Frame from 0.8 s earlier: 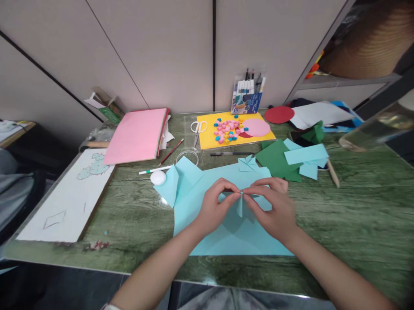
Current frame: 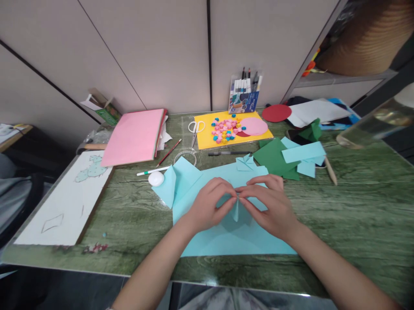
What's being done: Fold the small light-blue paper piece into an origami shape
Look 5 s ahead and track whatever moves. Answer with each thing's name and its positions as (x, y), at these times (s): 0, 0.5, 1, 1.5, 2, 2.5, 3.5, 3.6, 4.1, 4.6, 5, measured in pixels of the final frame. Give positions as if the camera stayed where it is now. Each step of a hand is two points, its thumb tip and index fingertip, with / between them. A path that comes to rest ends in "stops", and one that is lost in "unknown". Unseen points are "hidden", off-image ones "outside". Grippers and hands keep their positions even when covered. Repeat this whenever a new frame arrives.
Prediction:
small light-blue origami paper: (236, 208) (231, 202) (233, 201) (233, 199) (230, 191) (236, 202) (232, 189) stops
left hand: (234, 200)/(238, 200) (232, 191)/(233, 192) (232, 189)/(230, 187) (236, 193)/(234, 191) (237, 194)/(234, 184) (236, 194)/(233, 188) (236, 193)/(231, 184) (235, 194)/(231, 185) (239, 200)/(237, 187) (237, 196)/(231, 186) (237, 196)/(230, 186)
right hand: (242, 198)/(240, 197) (240, 195)/(238, 189) (238, 197)/(241, 190) (236, 200)/(238, 197) (241, 194)/(239, 194) (239, 191)/(238, 188) (239, 192)/(241, 192) (239, 192)/(240, 192) (240, 190)/(240, 190) (243, 191)/(244, 190) (254, 180)/(248, 193)

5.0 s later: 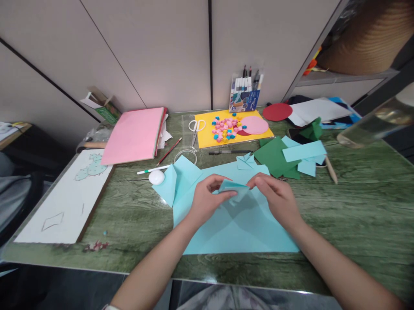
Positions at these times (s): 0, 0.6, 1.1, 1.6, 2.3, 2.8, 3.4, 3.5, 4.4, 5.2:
small light-blue origami paper: (234, 188) (233, 186) (234, 187) (236, 191) (233, 192) (233, 188) (233, 184) (233, 184) (229, 180) (236, 183)
left hand: (238, 194)/(230, 185) (235, 190)/(228, 180) (236, 190)/(229, 183) (230, 186)/(226, 181) (227, 182)/(220, 185) (222, 177)/(221, 175) (222, 181)/(226, 180) (224, 181)/(228, 180) (230, 185)/(226, 174) (236, 192)/(230, 186)
right hand: (255, 179)/(249, 192) (235, 196)/(246, 198) (235, 196)/(243, 199) (234, 195)/(247, 199) (234, 194)/(239, 201) (235, 191)/(251, 200) (238, 189)/(241, 202) (241, 185)/(240, 200) (240, 187)/(238, 198) (238, 191)/(241, 195)

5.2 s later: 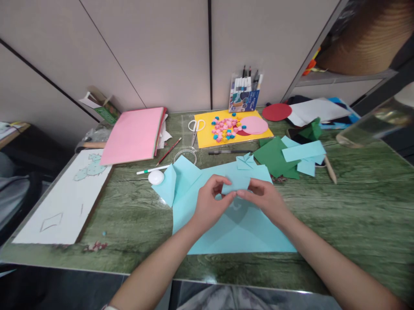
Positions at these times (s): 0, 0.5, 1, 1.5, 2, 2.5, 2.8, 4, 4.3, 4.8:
small light-blue origami paper: (236, 183) (235, 188) (235, 192) (232, 199) (237, 186) (236, 184) (236, 183) (241, 185) (236, 183) (236, 188)
left hand: (235, 192)/(230, 186) (236, 194)/(229, 183) (237, 194)/(230, 185) (227, 183)/(229, 182) (229, 185)/(224, 182) (234, 187)/(224, 174) (239, 195)/(228, 178) (243, 199)/(233, 194) (223, 182)/(221, 176) (232, 188)/(225, 179)
right hand: (238, 191)/(241, 195) (235, 196)/(240, 199) (232, 200)/(246, 204) (231, 204)/(241, 208) (239, 187)/(250, 197) (243, 183)/(254, 195) (238, 188)/(242, 193) (247, 181)/(251, 182) (246, 182)/(250, 185) (242, 187)/(245, 188)

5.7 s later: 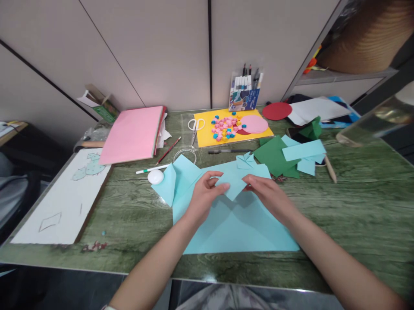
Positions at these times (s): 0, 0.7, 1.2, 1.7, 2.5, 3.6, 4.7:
small light-blue origami paper: (234, 185) (233, 185) (232, 186) (231, 188) (236, 190) (240, 197) (240, 194)
left hand: (231, 185)/(224, 178) (230, 183)/(224, 177) (230, 183)/(225, 177) (230, 184)/(227, 178) (232, 187)/(234, 179) (241, 194)/(239, 187) (236, 191)/(235, 185)
right hand: (246, 180)/(243, 190) (242, 185)/(239, 182) (243, 186)/(236, 174) (239, 195)/(232, 177) (241, 190)/(242, 191) (239, 187)/(243, 188) (240, 188)/(245, 188)

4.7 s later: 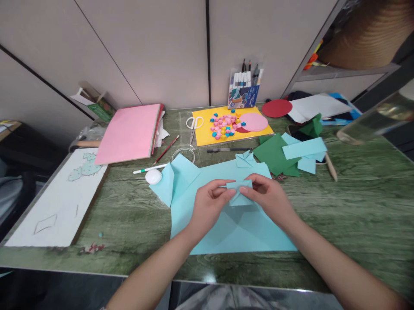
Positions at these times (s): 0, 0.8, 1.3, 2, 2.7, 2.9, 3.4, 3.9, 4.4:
right hand: (240, 188)/(245, 188) (241, 186)/(248, 192) (244, 185)/(251, 194) (242, 186)/(249, 193) (238, 190)/(255, 197) (238, 190)/(260, 195) (239, 187)/(253, 196) (239, 187)/(252, 195) (236, 192)/(242, 197)

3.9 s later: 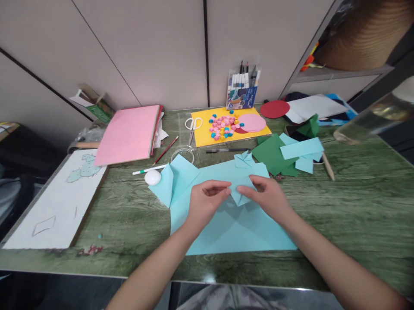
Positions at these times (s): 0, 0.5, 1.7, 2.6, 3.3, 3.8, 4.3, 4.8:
small light-blue origami paper: (240, 193) (240, 192) (237, 183) (237, 183) (238, 186) (240, 190) stops
left hand: (232, 191)/(230, 186) (232, 190)/(230, 187) (232, 192)/(231, 179) (231, 193)/(230, 177) (236, 196)/(236, 180) (237, 196)/(239, 189) stops
right hand: (238, 187)/(251, 195) (235, 192)/(240, 197) (234, 195)/(236, 198) (233, 196)/(232, 195) (241, 186)/(241, 189) (241, 187)/(246, 191) (245, 182)/(255, 191) (250, 177)/(249, 182)

